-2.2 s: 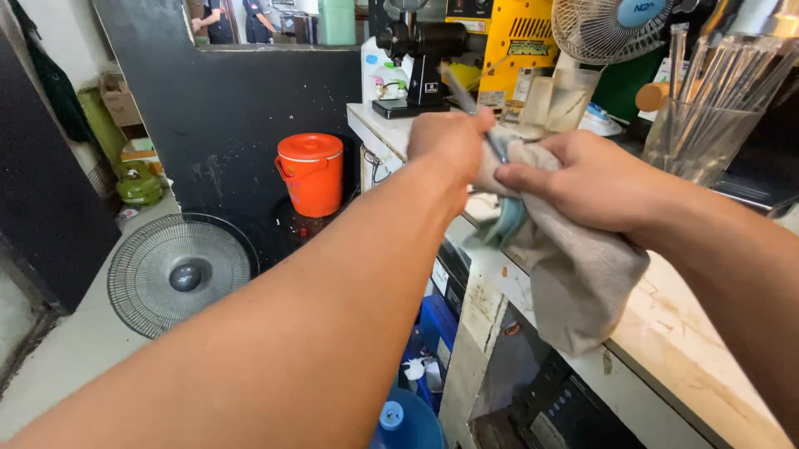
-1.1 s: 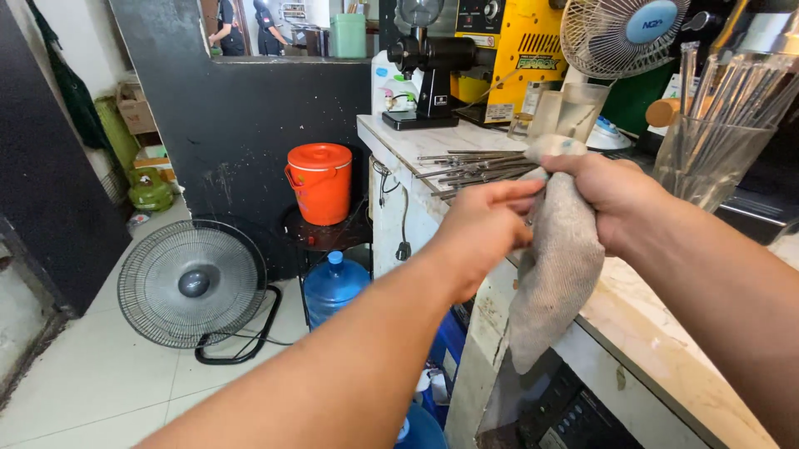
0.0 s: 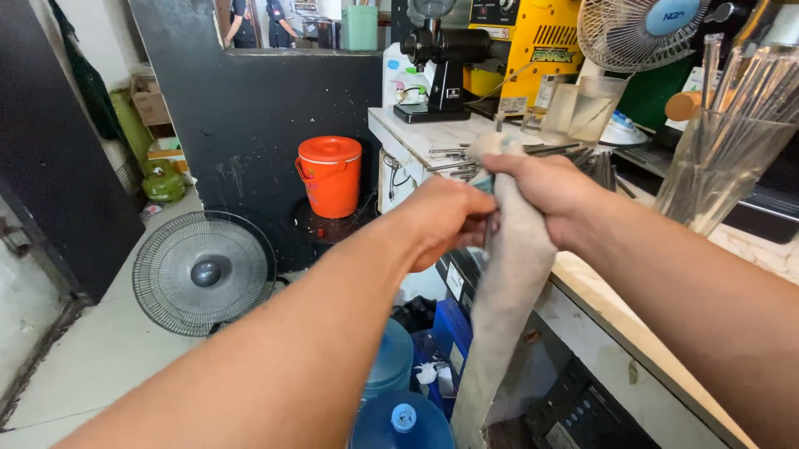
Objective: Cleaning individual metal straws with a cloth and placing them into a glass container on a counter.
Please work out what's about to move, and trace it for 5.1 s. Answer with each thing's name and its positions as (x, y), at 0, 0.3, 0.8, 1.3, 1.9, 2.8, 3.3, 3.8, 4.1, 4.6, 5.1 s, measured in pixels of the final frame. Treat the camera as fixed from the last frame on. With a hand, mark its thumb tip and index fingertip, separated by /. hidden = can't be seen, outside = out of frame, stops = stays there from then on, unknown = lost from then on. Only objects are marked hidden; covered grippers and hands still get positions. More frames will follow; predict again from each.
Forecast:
grey cloth with teal trim: (514, 249) (527, 224) (563, 259) (575, 263) (583, 276) (493, 247) (387, 309) (312, 269) (280, 223) (359, 201) (427, 136)
metal straw: (493, 187) (486, 218) (524, 125) (519, 148) (536, 136) (463, 186) (380, 265) (351, 248) (343, 226) (409, 203) (439, 122)
left hand: (497, 202)/(504, 210) (487, 175)/(503, 182) (516, 168)/(519, 153) (523, 154)/(529, 160) (545, 139)/(553, 153) (462, 174)/(468, 182) (382, 264)/(385, 264) (351, 248)/(366, 247) (349, 219)/(359, 226) (404, 197)/(406, 209) (436, 115)/(438, 127)
right hand: (495, 153)/(490, 176) (557, 123)/(536, 143) (517, 166)/(503, 181) (526, 181)/(522, 198) (564, 143)/(546, 170) (451, 185)/(446, 204) (365, 256)/(361, 276) (317, 246)/(308, 265) (309, 216)/(310, 241) (396, 170)/(383, 200) (439, 85)/(437, 106)

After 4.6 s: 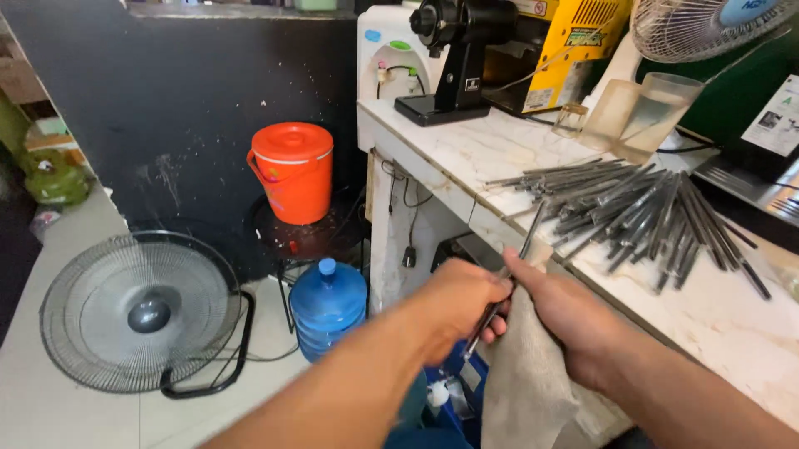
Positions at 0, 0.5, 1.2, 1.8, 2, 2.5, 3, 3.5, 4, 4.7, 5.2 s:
grey cloth with teal trim: (524, 368) (558, 195) (526, 138) (594, 162) (752, 250) outside outside outside outside outside outside
metal straw: (506, 281) (529, 145) (547, 128) (633, 103) (721, 111) outside outside outside stops
left hand: (509, 279)/(513, 297) (540, 146)/(542, 164) (536, 114)/(542, 129) (617, 105)/(638, 115) (690, 127)/(731, 130) outside outside (744, 238)/(732, 234) (744, 232)/(735, 230) (765, 259)/(741, 239) (723, 218)/(711, 220)
right hand: (509, 251)/(498, 303) (544, 97)/(532, 127) (604, 96)/(578, 122) outside outside outside outside outside outside outside outside

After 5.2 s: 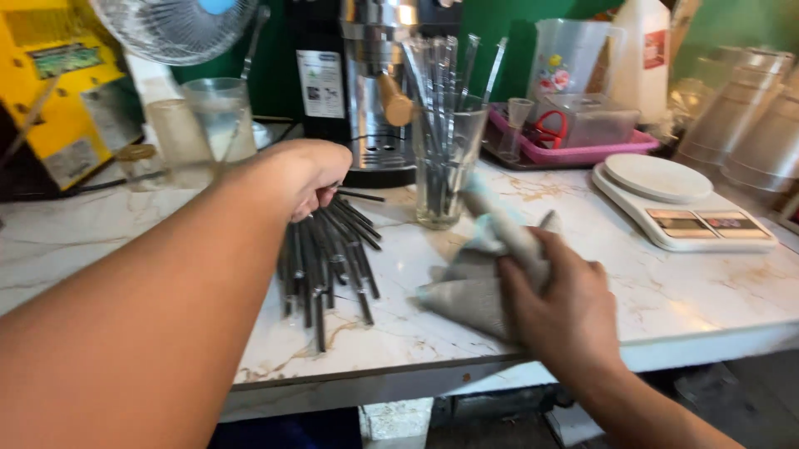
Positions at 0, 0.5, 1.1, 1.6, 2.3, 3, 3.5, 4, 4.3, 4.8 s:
grey cloth with teal trim: (489, 268) (509, 241) (563, 204) (507, 229) (454, 236) (518, 199) (530, 199) (509, 217) (515, 214) (462, 235)
metal straw: hidden hidden (535, 246) (508, 230) (401, 175) (536, 214) (511, 251) (523, 204) (525, 202) (396, 193)
left hand: (331, 183)/(325, 192) (498, 266)/(497, 289) (504, 259)/(512, 293) (488, 278)/(499, 253) (364, 132)/(373, 148) (492, 262)/(495, 269) (479, 277)/(484, 283) (488, 253)/(497, 268) (441, 167)/(435, 168) (286, 141)/(306, 143)
right hand: (504, 268)/(527, 233) (541, 235)/(508, 229) (583, 178)/(555, 181) (510, 214)/(499, 226) (443, 245)/(463, 217) (532, 168)/(503, 179) (549, 164)/(517, 176) (533, 217)/(501, 229) (514, 212)/(520, 199) (469, 247)/(485, 221)

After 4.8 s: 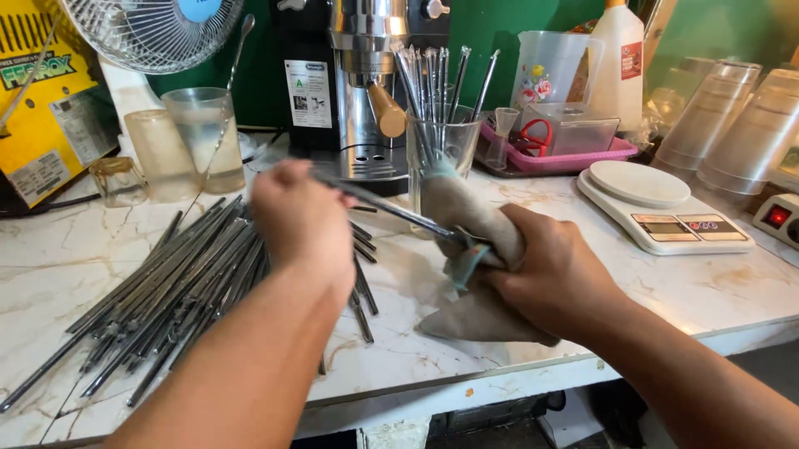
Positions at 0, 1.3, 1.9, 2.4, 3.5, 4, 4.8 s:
grey cloth with teal trim: (474, 262) (486, 225) (544, 199) (564, 245) (564, 245) (590, 249) (535, 287)
metal straw: (399, 212) (491, 228) (490, 242) (493, 149) (455, 144) hidden hidden
left hand: (294, 165)/(313, 165) (461, 264)/(463, 275) (448, 282)/(448, 293) (444, 231)/(459, 241) (353, 264)/(346, 265) (322, 235)/(322, 244) (521, 314)/(505, 332)
right hand: (477, 270)/(491, 243) (489, 193)/(461, 203) (547, 157)/(515, 164) (559, 121)/(548, 121) (539, 97)/(545, 102) (575, 235)/(605, 228) (550, 240)/(520, 255)

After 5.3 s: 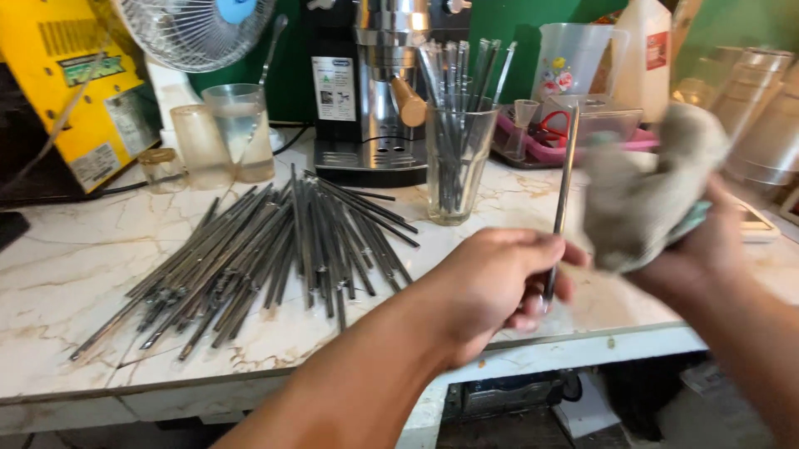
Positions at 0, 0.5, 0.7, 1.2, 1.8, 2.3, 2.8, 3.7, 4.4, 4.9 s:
grey cloth with teal trim: (647, 193) (593, 201) (588, 212) (579, 309) (615, 226) (551, 243) (551, 243) (563, 248) (534, 263) (534, 253)
metal straw: (562, 206) (583, 226) (574, 225) (542, 214) (566, 94) (559, 51) (446, 124) hidden hidden hidden
metal straw: hidden hidden hidden hidden hidden hidden hidden hidden (531, 226) (525, 271)
left hand: (556, 247)/(580, 275) (546, 111)/(536, 129) (572, 126)/(566, 135) (535, 179)/(535, 185) (551, 19)/(537, 31) (518, 2)/(488, 5) (395, 239)/(377, 228) (361, 229)/(366, 222) (540, 216)/(530, 238) (522, 264)/(523, 284)
right hand: (686, 164)/(640, 157) (584, 171)/(561, 188) (561, 186)/(551, 192) (564, 262)/(539, 300) (640, 178)/(602, 203) (547, 32)/(547, 37) (458, 68)/(483, 24) (498, 265)/(527, 215) (581, 218)/(535, 211) (552, 197)/(521, 208)

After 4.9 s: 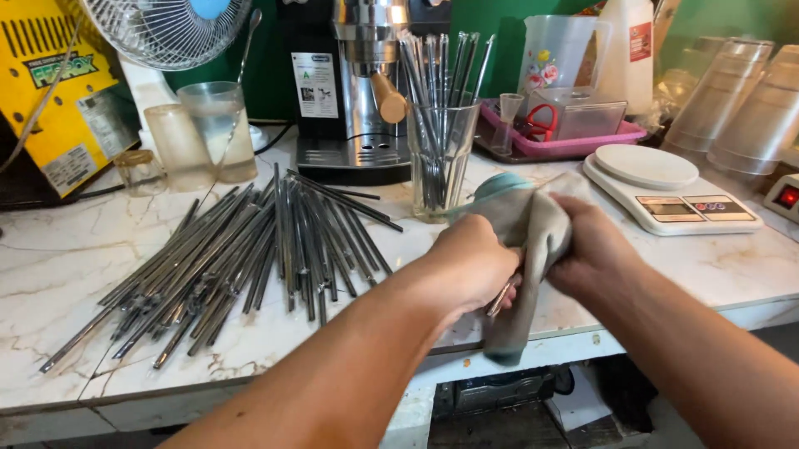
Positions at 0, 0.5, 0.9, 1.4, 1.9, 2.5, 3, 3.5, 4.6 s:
grey cloth with teal trim: (527, 249) (508, 270) (594, 207) (498, 252) (490, 248) (504, 244) (494, 247) (557, 222) (538, 243)
metal straw: (518, 268) (509, 210) (517, 260) (455, 157) (388, 189) (503, 202) (496, 198) (479, 189) (452, 121)
left hand: (515, 261)/(516, 281) (508, 212)/(507, 236) (510, 266)/(510, 284) (468, 202)/(470, 203) (346, 160)/(356, 178) (468, 229)/(474, 229) (474, 225)/(485, 248) (446, 230)/(460, 240) (353, 259)/(342, 255)
right hand: (544, 194)/(513, 205) (561, 190)/(504, 196) (647, 165)/(609, 159) (469, 217)/(461, 194) (463, 235)/(456, 217) (523, 171)/(480, 183) (537, 167)/(475, 180) (589, 168)/(592, 174) (470, 82)/(491, 54)

